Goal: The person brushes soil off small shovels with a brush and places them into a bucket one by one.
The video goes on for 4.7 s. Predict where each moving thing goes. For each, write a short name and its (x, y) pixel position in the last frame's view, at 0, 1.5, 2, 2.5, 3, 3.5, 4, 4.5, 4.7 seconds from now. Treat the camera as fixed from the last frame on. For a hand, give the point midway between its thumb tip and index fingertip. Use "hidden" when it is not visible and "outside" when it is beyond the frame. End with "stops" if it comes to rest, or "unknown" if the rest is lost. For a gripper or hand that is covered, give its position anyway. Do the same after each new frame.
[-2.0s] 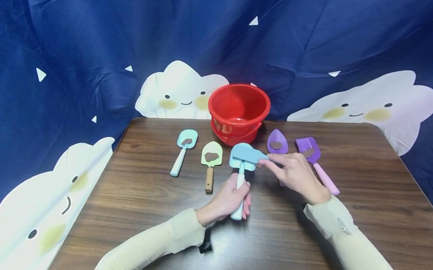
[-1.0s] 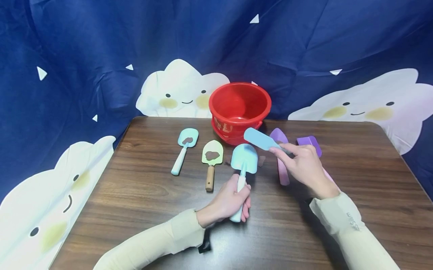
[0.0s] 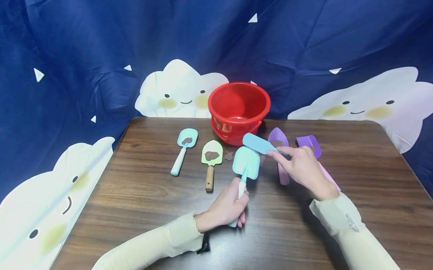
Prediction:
light blue brush: (267, 147) (272, 143) (256, 165) (262, 153) (264, 149) (248, 169) (253, 156) (267, 145) (260, 154)
light blue shovel with white handle: (244, 180) (240, 177) (236, 171) (239, 176) (241, 177) (242, 176) (242, 178) (242, 178) (240, 173)
left hand: (253, 194) (249, 189) (247, 184) (248, 189) (250, 190) (251, 189) (250, 190) (250, 190) (250, 185)
right hand: (275, 153) (283, 153) (271, 173) (276, 164) (276, 159) (265, 176) (268, 165) (279, 156) (276, 164)

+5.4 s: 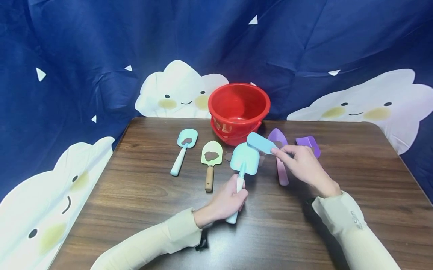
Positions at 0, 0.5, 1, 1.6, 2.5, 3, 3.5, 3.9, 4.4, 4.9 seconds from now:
light blue brush: (269, 147) (248, 167) (259, 152) (258, 160) (267, 154) (281, 148) (284, 152) (280, 157) stops
light blue shovel with white handle: (241, 177) (243, 179) (244, 180) (240, 173) (240, 176) (241, 179) (226, 156) (222, 129) (224, 123) (224, 119)
left hand: (249, 190) (251, 190) (249, 192) (248, 187) (248, 190) (245, 193) (229, 168) (226, 141) (224, 131) (224, 124)
right hand: (280, 157) (265, 172) (271, 159) (277, 168) (281, 163) (295, 158) (297, 162) (294, 165) stops

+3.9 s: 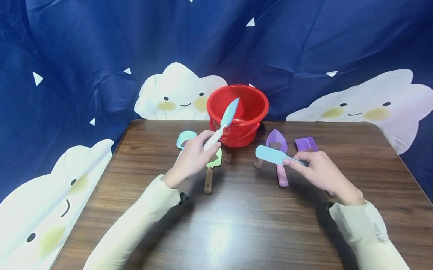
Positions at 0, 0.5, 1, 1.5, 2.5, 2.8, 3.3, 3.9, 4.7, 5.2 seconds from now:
light blue brush: (279, 157) (278, 160) (278, 160) (277, 161) (276, 161) (275, 162) (276, 163) (274, 165) stops
light blue shovel with white handle: (221, 130) (223, 124) (223, 120) (224, 118) (228, 116) stops
left hand: (225, 142) (223, 132) (223, 125) (223, 120) (211, 141) (209, 156) (212, 171) (215, 182) (213, 178) (215, 184)
right hand: (293, 166) (292, 169) (291, 169) (290, 169) (290, 170) (289, 170) (289, 171) (288, 173) stops

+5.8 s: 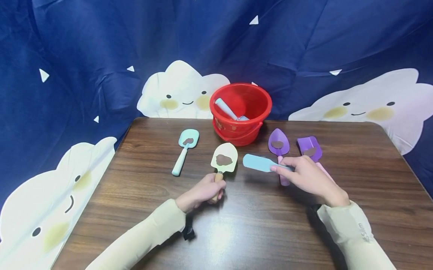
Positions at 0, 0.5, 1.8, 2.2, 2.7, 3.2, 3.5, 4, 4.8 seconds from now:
light blue brush: (267, 165) (250, 171) (254, 164) (256, 161) (247, 170) (251, 162) (255, 158) (249, 167) (249, 160)
light green shovel with wooden handle: (221, 172) (230, 175) (233, 179) (233, 180) (232, 178) (233, 179) (234, 180) (232, 177) (231, 174)
left hand: (229, 185) (239, 191) (241, 198) (241, 198) (240, 193) (240, 195) (241, 197) (241, 191) (240, 190)
right hand: (282, 172) (266, 177) (267, 171) (269, 169) (265, 176) (267, 171) (270, 168) (265, 175) (265, 169)

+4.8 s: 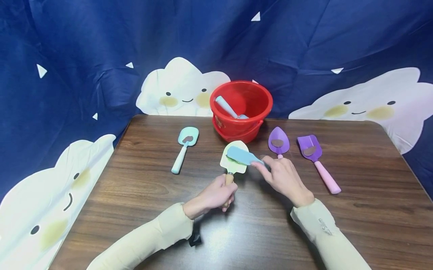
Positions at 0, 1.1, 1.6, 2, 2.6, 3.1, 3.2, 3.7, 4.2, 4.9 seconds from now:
light blue brush: (249, 158) (246, 164) (252, 161) (256, 155) (262, 144) (249, 160) (246, 166) (250, 157) (254, 152) (258, 153)
right hand: (265, 168) (262, 171) (267, 169) (268, 164) (276, 157) (263, 168) (262, 173) (263, 165) (266, 161) (273, 163)

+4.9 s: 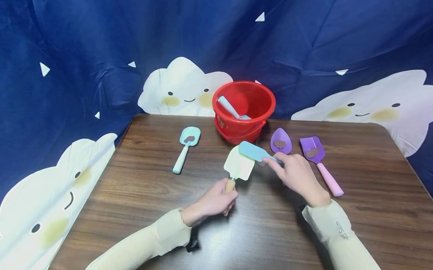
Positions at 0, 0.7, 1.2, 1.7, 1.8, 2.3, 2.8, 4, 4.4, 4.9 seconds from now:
light blue brush: (260, 154) (248, 168) (248, 164) (262, 149) (263, 149) (268, 146) (275, 143) (259, 156) (250, 170) (250, 165)
left hand: (240, 194) (245, 189) (242, 191) (240, 193) (240, 193) (241, 185) (239, 182) (247, 184) (249, 189) (249, 195)
right hand: (275, 165) (264, 175) (263, 173) (275, 160) (275, 159) (281, 158) (287, 155) (272, 165) (266, 177) (264, 172)

